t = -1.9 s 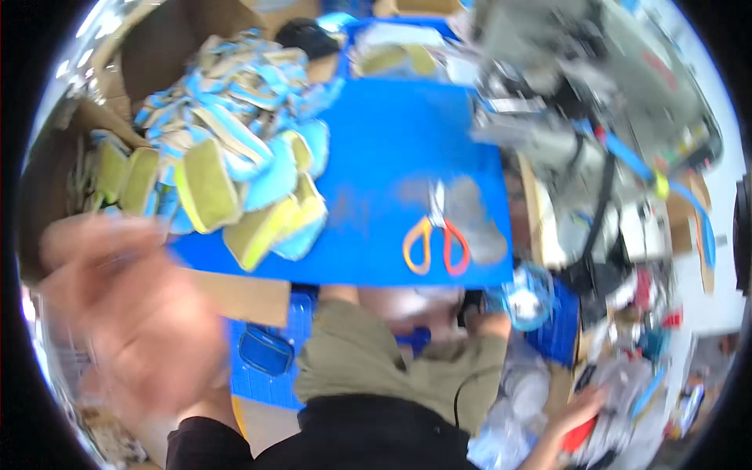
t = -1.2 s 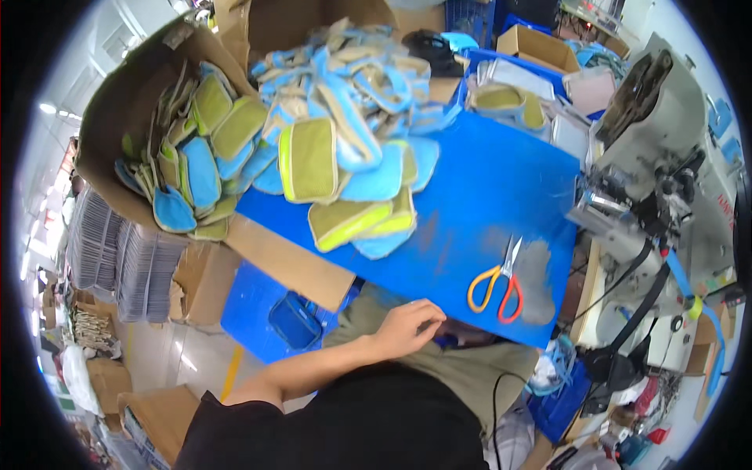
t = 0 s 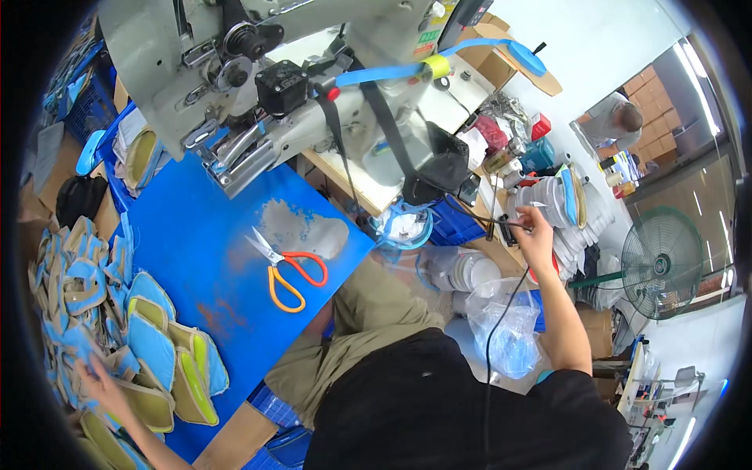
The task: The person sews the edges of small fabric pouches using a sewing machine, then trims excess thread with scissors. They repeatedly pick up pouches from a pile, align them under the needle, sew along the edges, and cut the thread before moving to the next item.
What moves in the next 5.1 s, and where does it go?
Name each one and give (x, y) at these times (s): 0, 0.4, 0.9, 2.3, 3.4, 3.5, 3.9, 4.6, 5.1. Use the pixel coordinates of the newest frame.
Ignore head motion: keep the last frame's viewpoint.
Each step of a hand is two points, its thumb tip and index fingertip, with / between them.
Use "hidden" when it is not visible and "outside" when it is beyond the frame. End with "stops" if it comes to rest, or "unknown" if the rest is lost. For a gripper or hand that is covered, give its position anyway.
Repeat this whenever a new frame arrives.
blue and tan zippered fabric loop: (85, 350) (110, 361) (126, 342) (234, 278) (192, 291) (206, 295) (230, 301) (241, 294) (246, 284)
left hand: (94, 359)/(85, 353) (79, 395)/(77, 383) (104, 303)/(95, 304) (152, 317)/(163, 268) (111, 285)/(111, 269) (134, 294)/(152, 269) (221, 299)/(231, 282) (199, 312)/(200, 289) (195, 320)/(197, 295)
right hand: (511, 224)/(520, 212) (442, 352)/(432, 341) (609, 263)/(614, 225) (320, 217)/(294, 206) (298, 304)/(301, 301) (279, 298)/(284, 297) (268, 316)/(271, 314) (271, 313)/(269, 303) (269, 305)/(276, 298)

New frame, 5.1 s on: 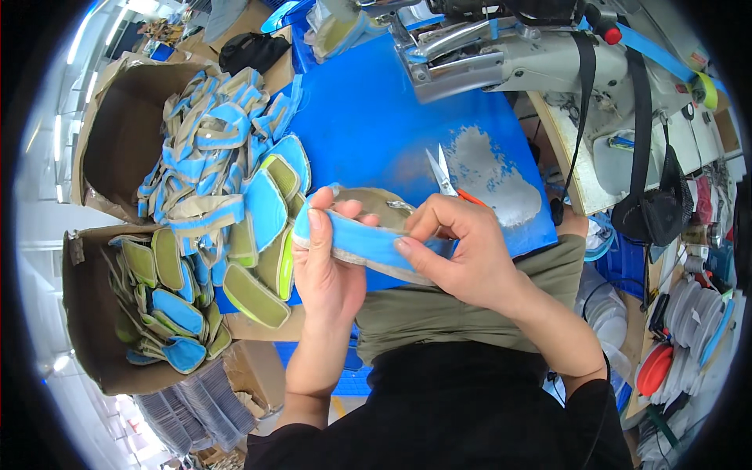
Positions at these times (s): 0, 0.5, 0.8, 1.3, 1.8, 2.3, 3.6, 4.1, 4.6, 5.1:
blue and tan zippered fabric loop: (369, 237) (367, 242) (368, 238) (367, 237) (364, 246) (384, 239) (349, 312) (368, 278) (411, 270) (370, 312)
olive green mesh pouch panel: (255, 295) (255, 295) (255, 295) (255, 295) (255, 295) (255, 295) (305, 241) (314, 225) (260, 288) (316, 266)
left hand: (305, 220)/(324, 193) (302, 224)/(319, 190) (368, 226)/(336, 171) (373, 225)/(326, 176) (376, 234)/(333, 185) (283, 296)/(273, 291) (311, 343)/(298, 336) unknown
right hand: (403, 248)/(416, 244) (405, 254)/(403, 242) (405, 251)/(406, 243) (404, 251)/(405, 242) (403, 252)/(407, 245) (436, 249)/(431, 248) (373, 302)/(370, 286) (381, 268)/(379, 258) (334, 346)/(330, 324) (383, 308)/(385, 300)

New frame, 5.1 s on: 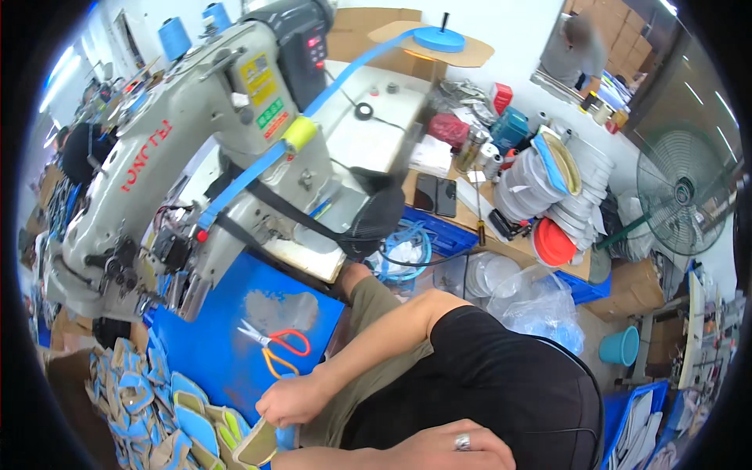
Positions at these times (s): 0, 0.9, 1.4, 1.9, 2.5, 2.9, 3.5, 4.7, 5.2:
blue and tan zippered fabric loop: (286, 436) (283, 420) (277, 380) (260, 389) (238, 395) (236, 395) (241, 398) (247, 399) (245, 404)
olive green mesh pouch panel: (256, 442) (276, 405) (256, 357) (224, 356) (236, 359) (244, 363) (254, 380) (258, 383) (254, 371)
left hand: outside outside outside (238, 369)/(255, 358) (219, 398)/(209, 391) (215, 390)/(207, 390) (228, 402)/(224, 410) (234, 408)/(230, 416) (217, 390)/(204, 395)
right hand: (290, 428)/(286, 424) (293, 392)/(288, 390) (284, 353)/(281, 348) (255, 369)/(246, 365) (251, 377)/(250, 369) (247, 377)/(245, 371) (249, 381)/(253, 371) (253, 382)/(250, 374) (252, 388)/(250, 386)

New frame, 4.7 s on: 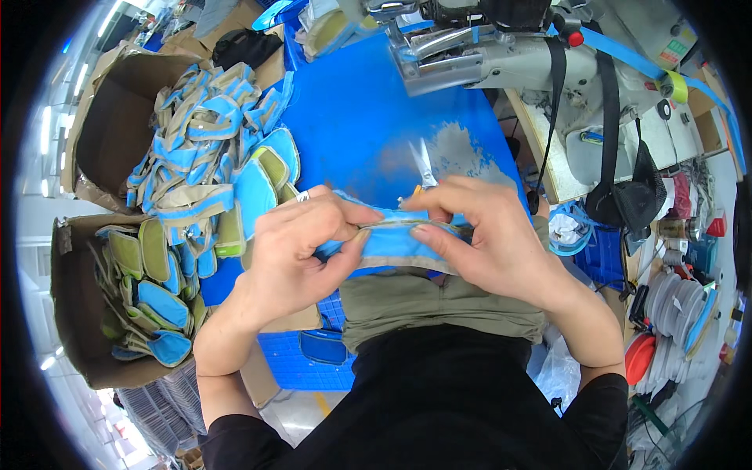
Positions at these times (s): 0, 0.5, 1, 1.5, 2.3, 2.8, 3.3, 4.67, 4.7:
blue and tan zippered fabric loop: (390, 244) (390, 253) (375, 222) (373, 136) (374, 121) (385, 114) (391, 116) (394, 161) (393, 156)
olive green mesh pouch panel: (385, 216) (400, 205) (467, 258) (451, 176) (428, 160) (428, 148) (433, 154) (436, 117) (436, 114)
left hand: (355, 237)/(343, 246) (366, 204)/(340, 195) (373, 149)/(363, 117) (377, 50)/(387, 30) outside (391, 85)/(383, 94) (417, 91)/(412, 92) (387, 110)/(390, 78) (388, 106)/(394, 76)
right hand: (422, 232)/(428, 220) (421, 244)/(416, 235) (418, 194)/(397, 181) (411, 102)/(391, 99) (408, 81)/(403, 86) (420, 107)/(408, 101) (428, 125)/(415, 114) (417, 212)/(419, 254) (406, 214)/(414, 254)

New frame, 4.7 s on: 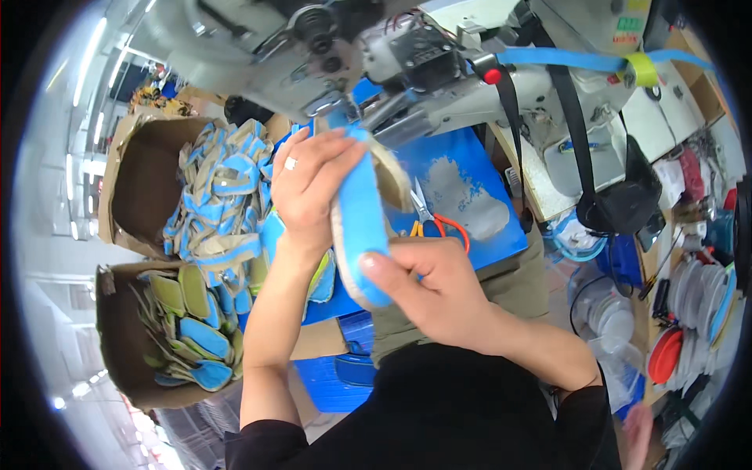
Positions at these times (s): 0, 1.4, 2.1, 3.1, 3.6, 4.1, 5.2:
blue and tan zippered fabric loop: (362, 217) (360, 192) (363, 180) (340, 208) (352, 168) (357, 161) (363, 174)
olive green mesh pouch panel: (392, 176) hidden hidden (362, 163) hidden hidden hidden
left hand: (361, 170)/(357, 148) (367, 196)/(366, 170) (388, 204)/(386, 182) (337, 167)/(327, 149) (370, 175)/(367, 163) (366, 172)/(370, 159) (369, 188)/(380, 164)
right hand: (368, 264)/(386, 291) (379, 199)/(385, 189) (398, 200)/(400, 191) (366, 198)/(376, 222) (370, 173)/(381, 163) (376, 165)/(376, 147) (379, 171)/(383, 153)

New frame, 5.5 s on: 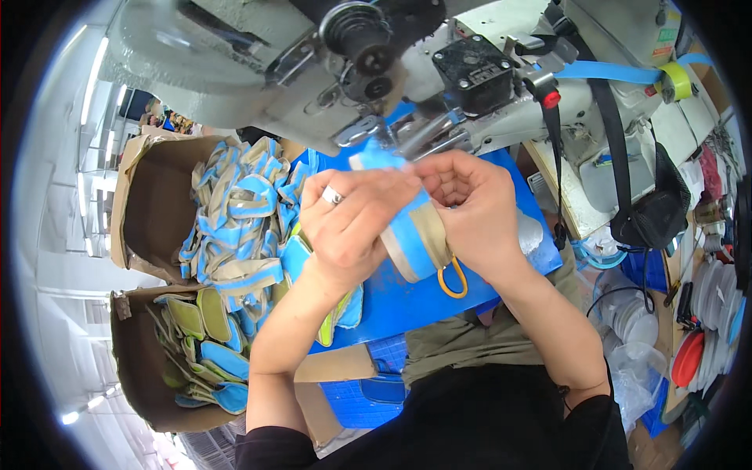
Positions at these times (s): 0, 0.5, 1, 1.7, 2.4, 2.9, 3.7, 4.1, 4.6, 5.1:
blue and tan zippered fabric loop: (402, 214) (398, 223) (384, 228) (406, 217) (401, 212) (376, 224) (391, 219) (393, 205) (396, 205) (386, 198)
olive green mesh pouch panel: hidden (424, 212) (409, 214) hidden hidden (408, 201) hidden hidden hidden hidden
left hand: (399, 205)/(408, 186) (399, 221)/(402, 196) (405, 234)/(394, 196) (418, 233)/(421, 199) (402, 207)/(406, 180) (402, 221)/(375, 182) (410, 223)/(403, 193) (397, 209)/(397, 184) (397, 224)/(409, 197) (341, 199)/(341, 177)
right hand: (411, 196)/(413, 173) (416, 228)/(410, 203) (415, 239)/(412, 210) (428, 222)/(417, 194) (421, 204)/(408, 179) (409, 212)/(404, 192) (412, 213)/(404, 193) (410, 194)/(403, 171) (412, 206)/(411, 183) (403, 183)/(406, 167)

